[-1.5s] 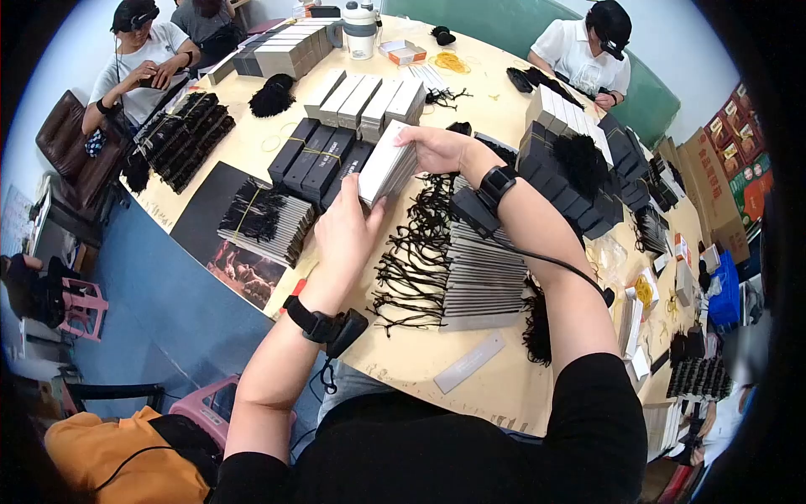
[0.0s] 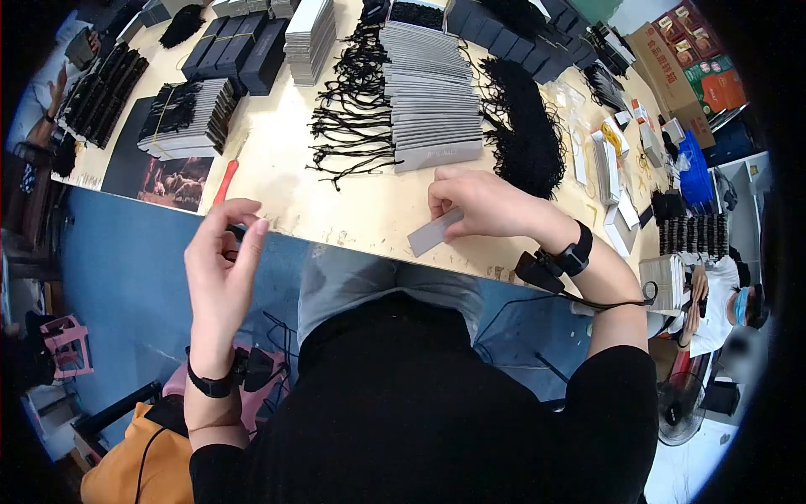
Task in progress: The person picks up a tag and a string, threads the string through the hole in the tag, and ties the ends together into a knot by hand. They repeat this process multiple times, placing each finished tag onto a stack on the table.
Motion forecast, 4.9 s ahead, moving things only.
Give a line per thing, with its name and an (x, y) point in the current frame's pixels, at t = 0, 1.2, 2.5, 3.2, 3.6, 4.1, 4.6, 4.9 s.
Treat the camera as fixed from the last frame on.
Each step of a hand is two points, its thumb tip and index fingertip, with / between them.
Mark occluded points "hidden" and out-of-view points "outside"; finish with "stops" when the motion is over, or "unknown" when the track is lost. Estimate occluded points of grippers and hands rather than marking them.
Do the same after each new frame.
grey cardboard tag: (436, 232) (252, 312) (235, 267) (230, 246) (218, 263) (217, 246) (225, 241) (216, 244)
black string: (236, 236) (229, 337) (209, 304) (198, 262) (189, 257) (199, 246) (207, 241) (208, 240)
left hand: (261, 224)/(254, 210) (203, 325)/(208, 318) (191, 302)/(187, 286) (195, 262)/(198, 261) (185, 265)/(188, 262) (198, 247)/(199, 245) (206, 244)/(206, 242) (207, 251)/(201, 234)
right hand: (452, 232)/(444, 211) (241, 325)/(240, 305) (226, 302)/(230, 291) (215, 261)/(226, 253) (210, 256)/(209, 256) (216, 247)/(228, 256) (226, 252)/(246, 258) (236, 287)/(230, 241)

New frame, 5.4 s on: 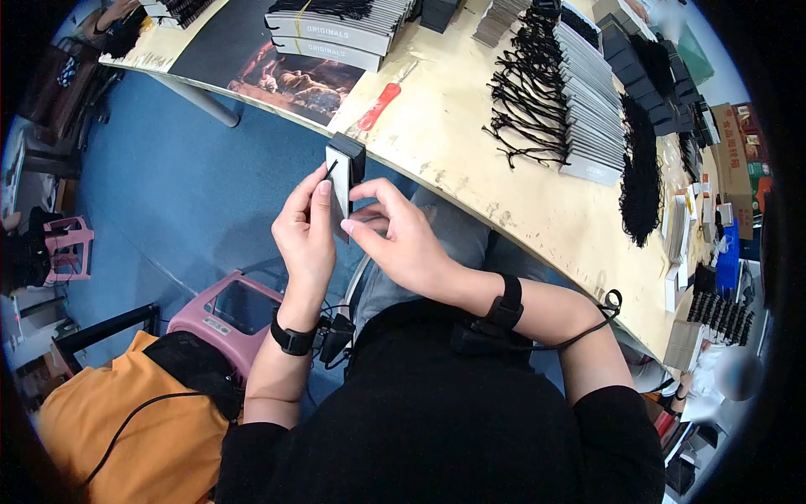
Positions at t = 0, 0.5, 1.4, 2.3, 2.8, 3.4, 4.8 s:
grey cardboard tag: (339, 189) (331, 203) (510, 239) (617, 240) (613, 266) (579, 265) (599, 249)
black string: (330, 171) (324, 183) (499, 208) (601, 204) (616, 203) (568, 183) (606, 261)
left hand: (325, 184)/(321, 164) (314, 205)/(313, 176) (515, 200)/(514, 195) (662, 179)/(654, 190) (695, 189)/(686, 206) (635, 172)/(632, 109) (703, 312)/(688, 300)
right hand: (348, 226)/(356, 199) (346, 214)/(348, 194) (517, 265)/(519, 238) (632, 265)/(655, 234) (673, 245)/(650, 203) (620, 244)/(613, 212) (629, 241)/(633, 224)

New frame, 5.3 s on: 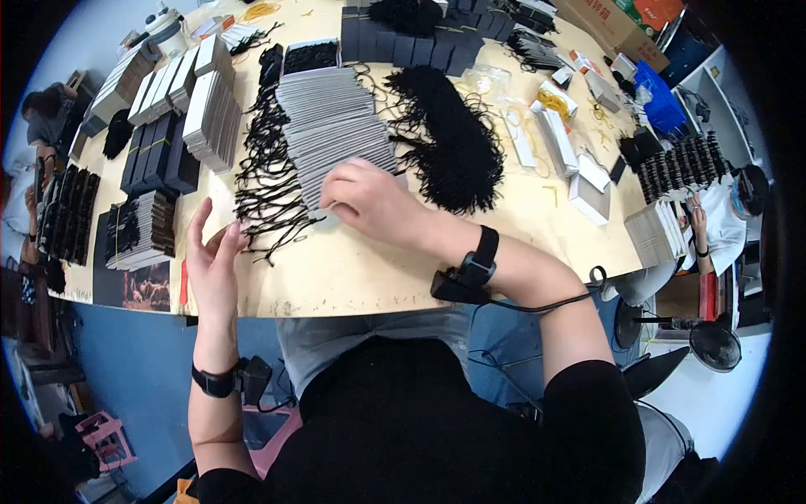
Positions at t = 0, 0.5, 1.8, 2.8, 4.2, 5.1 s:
black string: hidden (460, 109) (227, 303) (210, 312) (231, 301) (226, 268)
left hand: (232, 227)/(213, 204) (246, 279)/(243, 260) (173, 263)/(190, 291) (157, 288)/(176, 277) (217, 231)/(244, 234) (240, 247)/(246, 236)
right hand: (336, 208)/(333, 205) (461, 111)/(469, 116) (265, 126)/(274, 127) (315, 61)/(318, 56) (259, 144)/(254, 139) (263, 253)/(264, 235)

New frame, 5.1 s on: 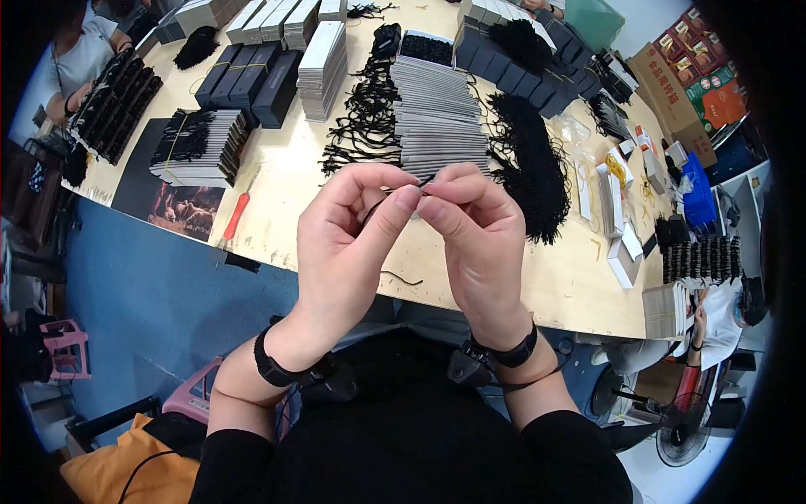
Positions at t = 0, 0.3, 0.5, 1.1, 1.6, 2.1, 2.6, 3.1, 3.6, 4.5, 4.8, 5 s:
black string: (373, 212) (376, 221) (379, 232) (405, 269) (395, 269) (398, 278) (392, 274) (403, 236) (407, 241) (404, 217) (401, 209) (387, 224)
small black bead: (422, 185) (431, 210) (433, 220) (415, 259) (414, 261) (403, 260) (422, 237) (442, 213) hidden hidden hidden hidden
left hand: (407, 196)/(409, 188) (418, 217)/(420, 208) (423, 233)/(421, 224) (385, 250)/(402, 235) (391, 259)/(395, 244) (390, 265)/(400, 259) (393, 249)/(397, 246) (376, 258)/(384, 248) (386, 219)/(402, 206) (380, 238)/(381, 227) (368, 245)/(379, 225) (368, 244)/(374, 224)
right hand: (426, 211)/(435, 195) (440, 210)/(436, 202) (444, 224)/(437, 215) (421, 261)/(415, 239) (422, 268)/(417, 229) (419, 262)/(411, 234) (418, 263)/(401, 252) (459, 202)/(443, 205) (430, 230)/(424, 227) (412, 226)/(399, 228) (408, 218)/(403, 221) (406, 218)/(407, 215)

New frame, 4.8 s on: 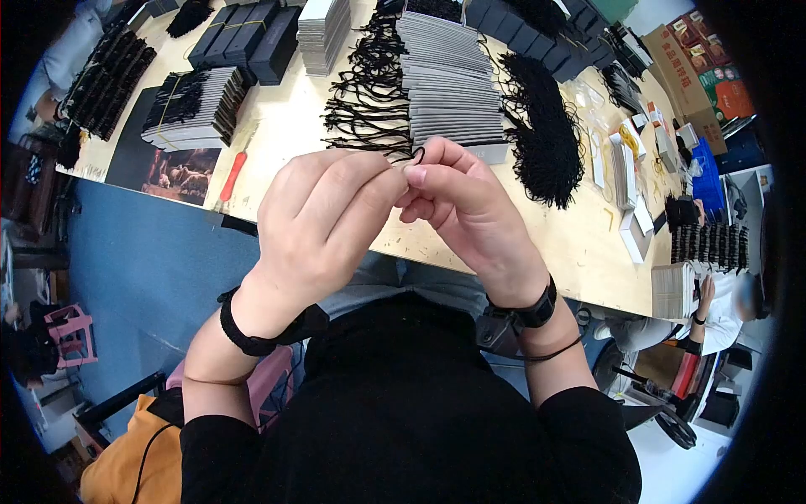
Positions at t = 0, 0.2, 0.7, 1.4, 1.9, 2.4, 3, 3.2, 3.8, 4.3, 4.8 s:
black string: (414, 156) (398, 171) (425, 155) (427, 162) (452, 159) (445, 158) (445, 161) (453, 152) (450, 208) (412, 194) (412, 189)
small black bead: hidden hidden (403, 164) (414, 159) (433, 159) hidden hidden hidden (343, 162) (395, 183) (404, 178)
left hand: (376, 197)/(389, 173) (376, 195)/(383, 170) (386, 182)/(387, 164) (367, 132)/(388, 130) (410, 149)/(427, 148) (409, 148)/(413, 148) (388, 152)/(394, 153) (325, 166)/(325, 164) (330, 157)/(341, 153) (378, 171)/(389, 168) (390, 170)/(397, 169)
right hand: (422, 166)/(416, 170) (420, 166)/(421, 163) (418, 168)/(440, 155) (432, 173)/(453, 164) (445, 168)/(466, 168) (446, 177)/(471, 172) (519, 157)/(521, 158) (571, 144)/(568, 141) (627, 128)/(623, 128) (426, 204)/(434, 203) (431, 209)/(444, 215)

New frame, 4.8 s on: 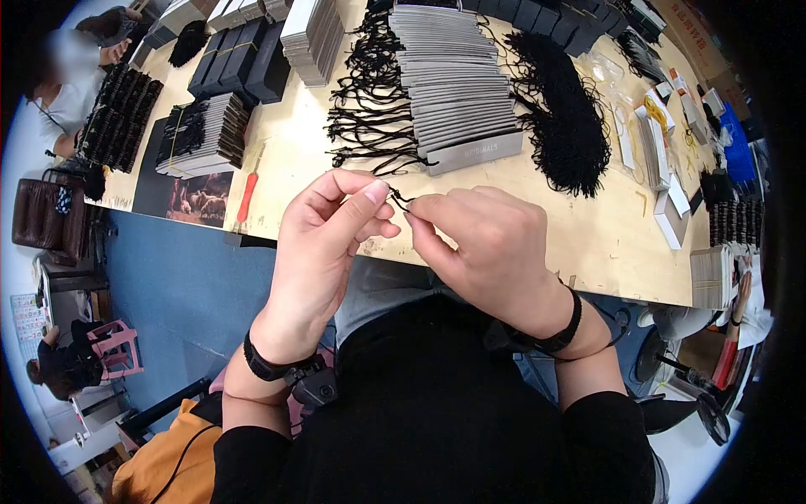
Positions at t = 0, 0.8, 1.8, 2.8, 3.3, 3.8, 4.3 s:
black string: (402, 202) (407, 201) (398, 217) (407, 233) (396, 241) (396, 235) (395, 205)
left hand: (373, 186)/(384, 183) (366, 189)/(382, 189) (384, 199)/(391, 203) (389, 209)/(389, 202) (383, 202)/(378, 198) (380, 209)/(385, 190) (373, 222)/(383, 205)
right hand: (425, 220)/(440, 226) (417, 209)/(429, 208) (410, 226)/(409, 194) (408, 206)/(408, 206) (397, 219)/(392, 217) (406, 206)/(400, 204) (403, 219)/(392, 206)

